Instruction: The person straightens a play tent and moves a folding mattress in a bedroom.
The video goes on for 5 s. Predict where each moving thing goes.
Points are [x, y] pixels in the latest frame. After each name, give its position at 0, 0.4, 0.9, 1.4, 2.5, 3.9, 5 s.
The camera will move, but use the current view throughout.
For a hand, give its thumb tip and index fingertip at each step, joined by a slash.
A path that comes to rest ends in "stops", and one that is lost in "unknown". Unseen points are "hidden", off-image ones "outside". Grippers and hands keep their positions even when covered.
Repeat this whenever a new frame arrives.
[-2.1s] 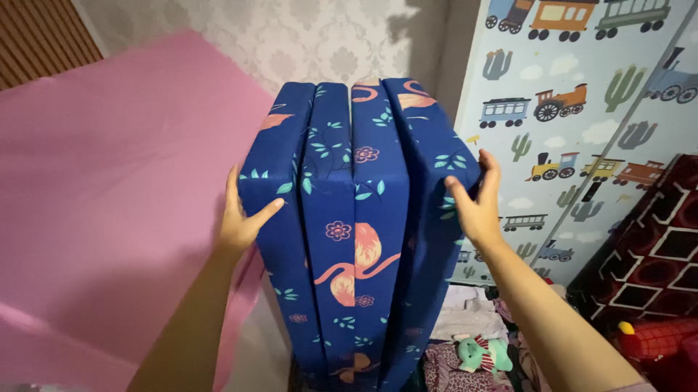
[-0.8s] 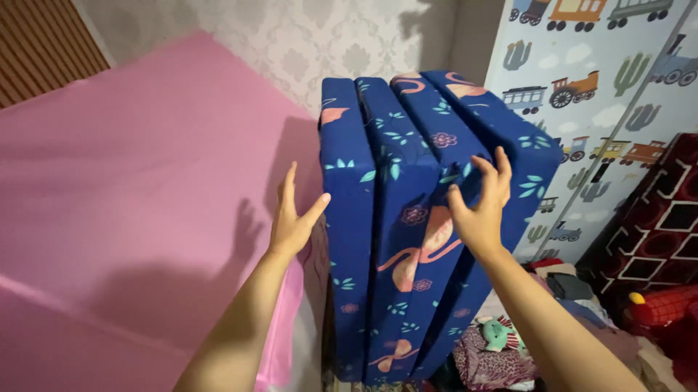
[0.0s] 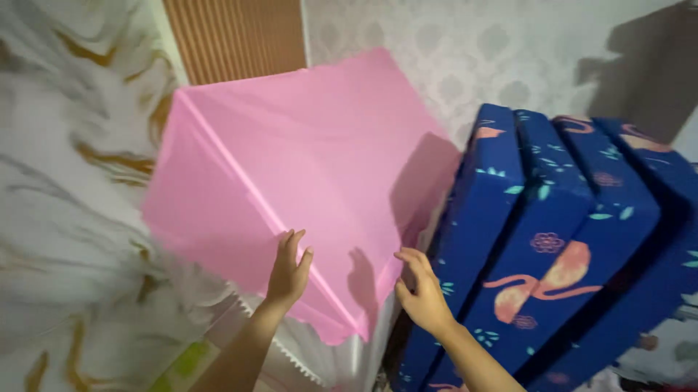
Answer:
pink play tent: [300, 212] [300, 212] [303, 231] [301, 229] [292, 236] [261, 259] [235, 273]
left hand: [309, 250]/[302, 231] [236, 284]/[230, 261] [171, 275]/[169, 254] [177, 233]/[171, 209] [165, 203]/[154, 176] [113, 205]/[114, 191] [45, 247]/[47, 232]
right hand: [400, 281]/[398, 254] [329, 301]/[324, 279] [270, 261]/[276, 238] [275, 234]/[281, 219] [288, 262]/[292, 253] [224, 306]/[230, 297] [193, 369]/[195, 360]

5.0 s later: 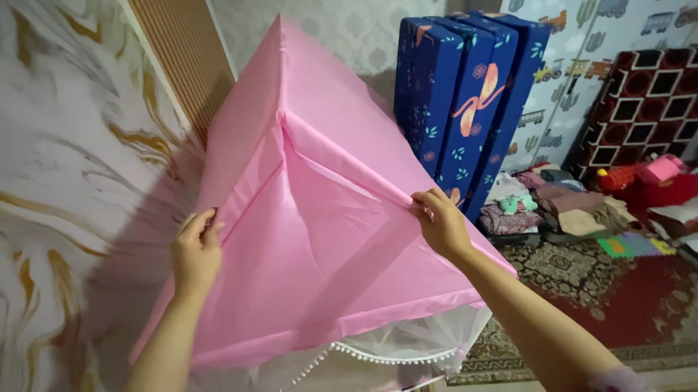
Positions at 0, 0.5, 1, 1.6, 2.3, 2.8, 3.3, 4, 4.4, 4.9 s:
pink play tent: [316, 218] [326, 216] [305, 228] [302, 257] [322, 325] [306, 382] outside outside outside outside
left hand: [219, 224]/[212, 213] [217, 234]/[210, 222] [220, 242]/[219, 228] [228, 283]/[217, 258] [203, 344]/[199, 317] outside/[176, 379] outside outside outside outside
right hand: [413, 208]/[412, 202] [419, 213]/[419, 202] [434, 212]/[433, 202] [454, 235]/[457, 224] [485, 288]/[492, 279] [532, 373]/[539, 367] outside outside outside outside

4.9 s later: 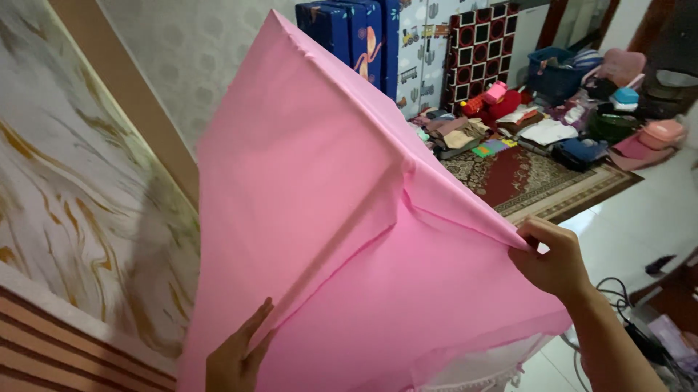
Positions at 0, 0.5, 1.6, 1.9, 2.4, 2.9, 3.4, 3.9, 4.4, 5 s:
pink play tent: [354, 240] [366, 238] [395, 227] [420, 225] [443, 220] [460, 204] [499, 193] [531, 182] [532, 163] [543, 153]
left hand: [270, 331]/[265, 305] [284, 323]/[281, 298] [301, 263]/[302, 241] [319, 250]/[322, 232] [342, 229]/[342, 222] [358, 200]/[363, 191] [390, 180]/[389, 166] [420, 163]/[414, 155] [440, 147]/[437, 139] [453, 131]/[450, 125]
right hand: [514, 249]/[519, 245] [544, 265]/[549, 262] [565, 280]/[570, 282] [586, 280]/[590, 284] [602, 277]/[607, 282] [598, 264]/[605, 269] [610, 237]/[632, 261] [634, 222]/[653, 245] [625, 195]/[637, 218] [617, 187]/[616, 204]

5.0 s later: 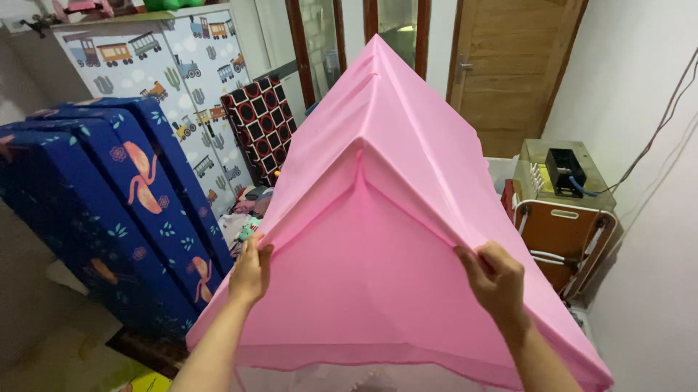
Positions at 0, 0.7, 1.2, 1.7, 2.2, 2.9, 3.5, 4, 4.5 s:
pink play tent: [376, 234] [369, 176] [355, 154] [352, 142] [362, 124] [362, 128] [367, 115] [363, 100] [355, 106]
left hand: [269, 242]/[262, 234] [269, 181]/[267, 176] [274, 166]/[271, 162] [280, 154]/[278, 148] [286, 143]/[284, 134] [290, 147]/[292, 137] [300, 133]/[306, 124] [310, 119]/[311, 114] [292, 131]/[294, 123]
right hand: [461, 251]/[469, 266] [411, 184]/[426, 201] [400, 161]/[414, 176] [398, 148]/[410, 160] [399, 135]/[408, 144] [405, 132]/[419, 144] [418, 120]/[430, 132] [428, 107]/[436, 119] [412, 117]/[421, 127]

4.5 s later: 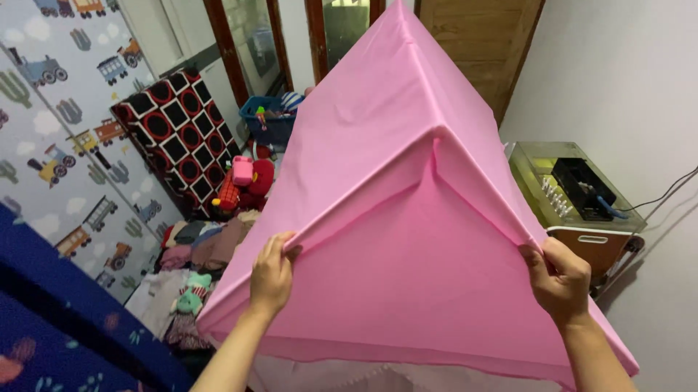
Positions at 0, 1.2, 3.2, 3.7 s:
pink play tent: [409, 212] [408, 275] [383, 256] [383, 253]
left hand: [293, 250]/[294, 235] [269, 292]/[268, 281] [275, 283]/[275, 269] [253, 271]/[254, 258]
right hand: [523, 245]/[532, 256] [541, 345]/[561, 365] [550, 289]/[554, 310] [488, 289]/[503, 309]

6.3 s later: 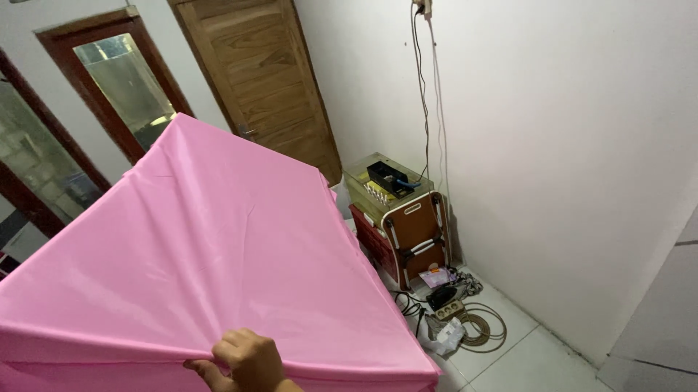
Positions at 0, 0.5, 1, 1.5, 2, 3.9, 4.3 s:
pink play tent: [202, 283] [206, 264] [235, 250] [230, 254] [225, 251] [221, 243] [224, 238]
right hand: [188, 372]/[226, 368] [200, 343]/[235, 342] [258, 244]/[283, 254] [283, 238]/[306, 245] [279, 249]/[300, 258] [335, 231]/[341, 232] [327, 225]/[333, 227]

